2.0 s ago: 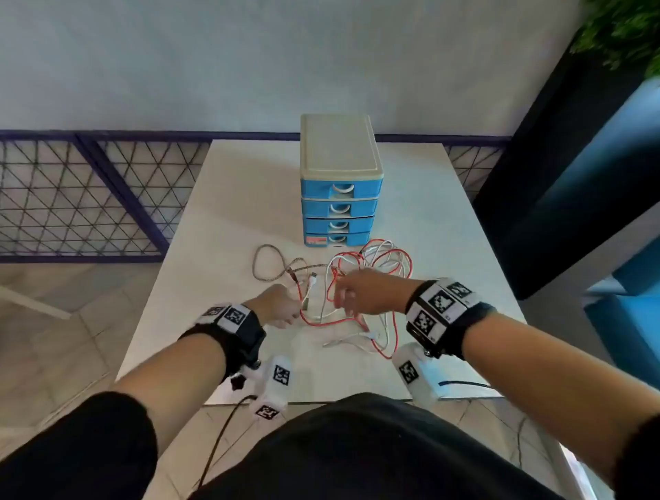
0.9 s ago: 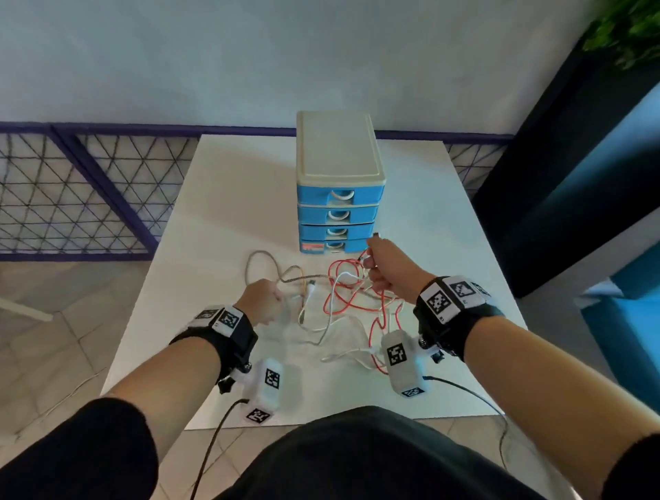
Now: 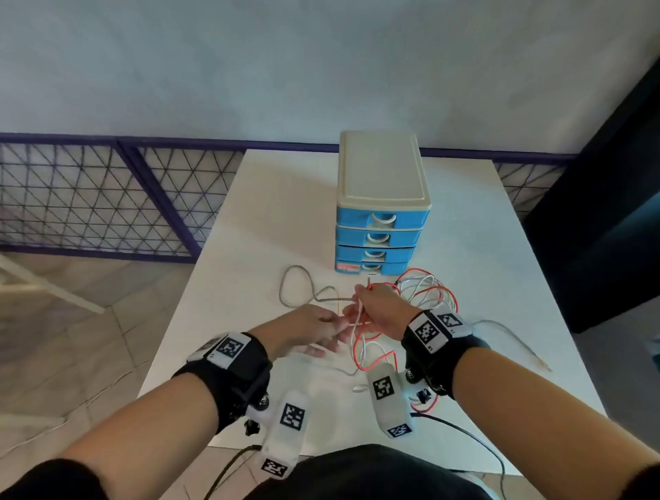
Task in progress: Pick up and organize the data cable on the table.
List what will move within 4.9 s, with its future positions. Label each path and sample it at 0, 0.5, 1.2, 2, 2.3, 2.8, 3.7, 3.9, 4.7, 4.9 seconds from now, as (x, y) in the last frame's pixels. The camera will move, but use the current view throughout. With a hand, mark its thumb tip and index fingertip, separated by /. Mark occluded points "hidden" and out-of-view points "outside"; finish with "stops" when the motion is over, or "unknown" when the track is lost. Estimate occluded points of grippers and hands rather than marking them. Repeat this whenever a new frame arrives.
bunch of red, white and grey data cables: (373, 314) (389, 322) (373, 324) (396, 324) (398, 324) (371, 309) (409, 306) (413, 306) (417, 306) (419, 310)
left hand: (350, 320)/(349, 333) (311, 323)/(312, 328) (321, 324)/(310, 331) (346, 329)/(346, 328) (325, 329)/(330, 331) (351, 252)/(350, 254) (434, 257)/(420, 240) (440, 259)/(428, 277) (402, 380)/(380, 369) (396, 369)/(386, 366)
right hand: (356, 288)/(351, 300) (383, 284)/(383, 297) (352, 290)/(347, 297) (405, 279)/(399, 284) (402, 279)/(392, 290) (372, 235)/(353, 246) (420, 220)/(400, 221) (434, 214)/(411, 218) (441, 212)/(431, 222) (439, 218)/(428, 228)

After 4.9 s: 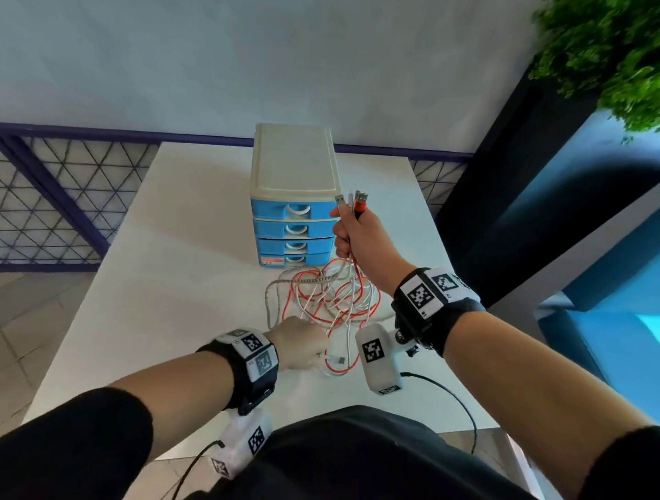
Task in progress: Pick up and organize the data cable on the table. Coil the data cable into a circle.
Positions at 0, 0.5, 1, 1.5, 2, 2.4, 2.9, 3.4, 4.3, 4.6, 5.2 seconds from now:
bunch of red, white and grey data cables: (332, 294) (328, 285) (302, 281) (301, 284) (292, 276) (298, 276) (298, 282) (297, 282) (297, 288) (301, 290) (302, 273)
left hand: (317, 354)/(308, 352) (301, 237)/(306, 239) (290, 214)/(295, 223) (294, 207)/(298, 216) (314, 236)/(311, 230) (306, 242)/(303, 252) (259, 299)/(252, 322) (318, 234)/(319, 225) (328, 234)/(321, 265) (304, 257)/(293, 293) (291, 242)/(279, 259)
right hand: (343, 206)/(333, 216) (349, 189)/(327, 196) (299, 187)/(275, 194) (308, 187)/(283, 191) (296, 175)/(274, 185) (295, 170)/(269, 189) (349, 123)/(332, 140) (333, 147)/(320, 163) (333, 145)/(322, 169) (361, 141)/(348, 160) (310, 182)/(305, 205)

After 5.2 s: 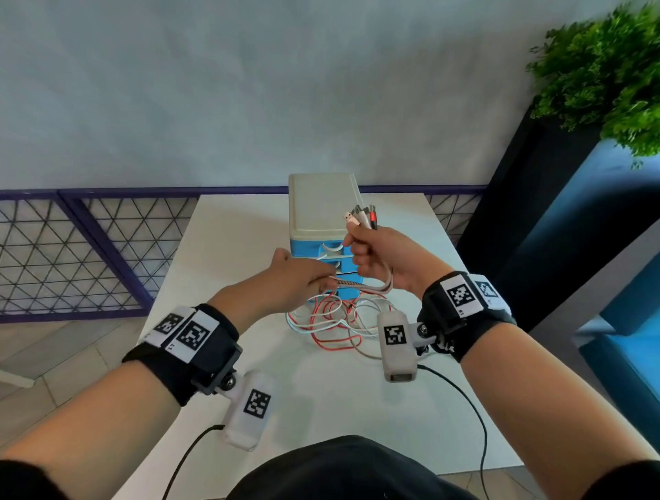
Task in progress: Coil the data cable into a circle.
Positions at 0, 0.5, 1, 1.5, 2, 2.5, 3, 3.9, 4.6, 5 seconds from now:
bunch of red, white and grey data cables: (345, 304) (340, 306) (333, 312) (322, 310) (324, 307) (324, 307) (324, 308) (328, 300) (344, 286) (341, 283)
left hand: (332, 277)/(324, 293) (335, 272)/(329, 283) (311, 298)/(298, 300) (282, 298)/(267, 307) (266, 281)/(277, 297) (297, 246)/(306, 243) (327, 248)/(329, 276) (320, 247)/(319, 273) (338, 268)/(340, 254) (358, 271)/(352, 296)
right hand: (348, 223)/(346, 243) (315, 243)/(316, 270) (319, 267)/(332, 280) (333, 268)/(346, 288) (368, 237)/(370, 256) (326, 258)/(337, 277) (331, 269)/(332, 290) (347, 227)/(351, 247) (318, 230)/(331, 252) (340, 209)/(346, 233)

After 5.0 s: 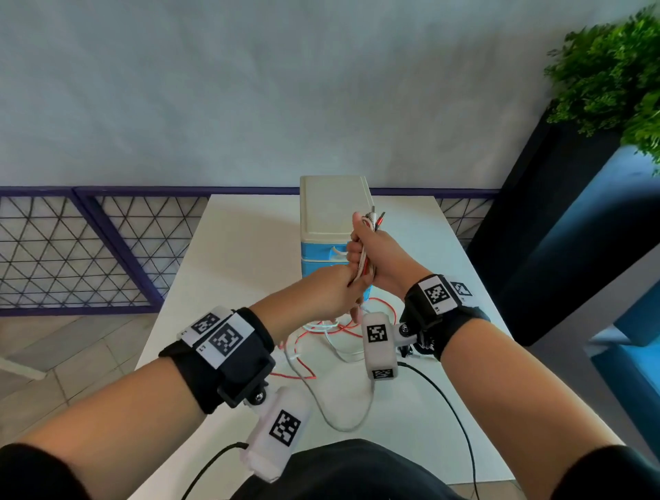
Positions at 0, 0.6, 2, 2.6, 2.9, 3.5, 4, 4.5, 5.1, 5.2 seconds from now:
bunch of red, white and grey data cables: (353, 289) (348, 303) (354, 285) (347, 292) (341, 288) (348, 291) (355, 290) (351, 281) (357, 282) (356, 293)
left hand: (371, 276)/(364, 301) (353, 306)/(348, 322) (334, 264)/(330, 282) (348, 266)/(323, 247) (338, 286)/(326, 301) (338, 274)/(333, 293) (344, 287)/(344, 291) (364, 274)/(353, 300) (365, 291)/(357, 303) (354, 307)/(347, 320)
right hand: (353, 214)/(359, 237) (383, 191)/(372, 226) (370, 213)/(374, 234) (333, 249)/(347, 274) (344, 248)/(344, 273) (344, 239)/(345, 267) (325, 255)/(331, 271) (349, 228)/(350, 249) (368, 210)/(365, 234) (378, 201)/(378, 227)

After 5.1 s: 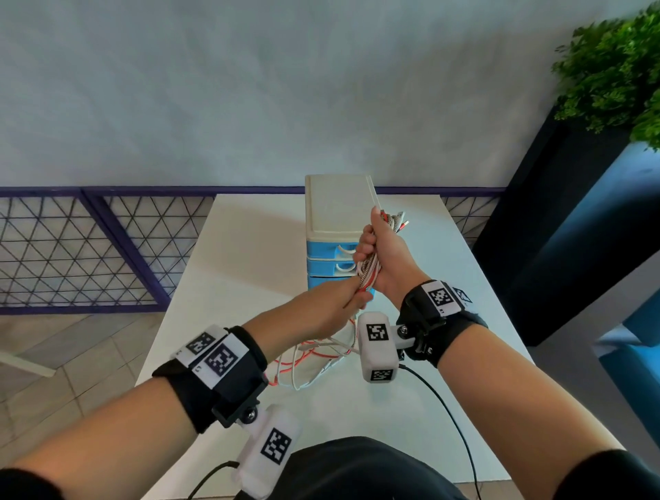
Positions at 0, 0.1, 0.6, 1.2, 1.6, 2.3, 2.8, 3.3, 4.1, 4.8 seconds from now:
bunch of red, white and grey data cables: (363, 280) (362, 291) (350, 274) (363, 282) (365, 278) (367, 259) (366, 258) (368, 261) (377, 248) (382, 265)
left hand: (371, 289)/(363, 301) (360, 305)/(353, 318) (305, 277)/(314, 286) (308, 313)/(298, 335) (302, 334)/(290, 339) (295, 317)/(289, 314) (291, 327)/(276, 349) (277, 333)/(276, 323) (365, 265)/(369, 287) (340, 241)/(334, 251)
right hand: (373, 208)/(371, 232) (383, 200)/(384, 225) (403, 193)/(406, 220) (439, 193)/(438, 213) (414, 186)/(414, 211) (418, 166)/(420, 192) (428, 160)/(425, 185) (410, 160)/(410, 189) (393, 166)/(395, 193) (357, 222)/(347, 243)

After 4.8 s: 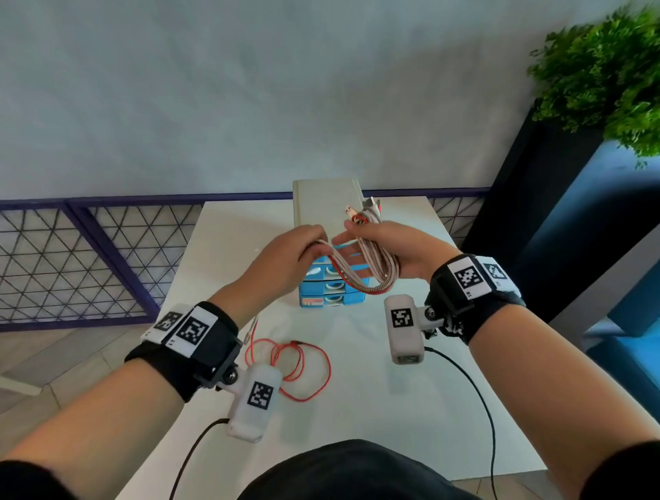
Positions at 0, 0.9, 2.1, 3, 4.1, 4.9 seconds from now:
bunch of red, white and grey data cables: (369, 266) (359, 272) (357, 259) (370, 263) (352, 291) (361, 276)
left hand: (327, 244)/(322, 254) (332, 248)/(311, 275) (363, 259)/(353, 249) (344, 292)/(334, 316) (328, 269)/(321, 245) (303, 261)/(315, 253)
right hand: (343, 225)/(334, 246) (331, 240)/(338, 261) (330, 233)/(332, 249) (376, 194)/(384, 215) (317, 263)/(322, 276) (343, 239)/(340, 255)

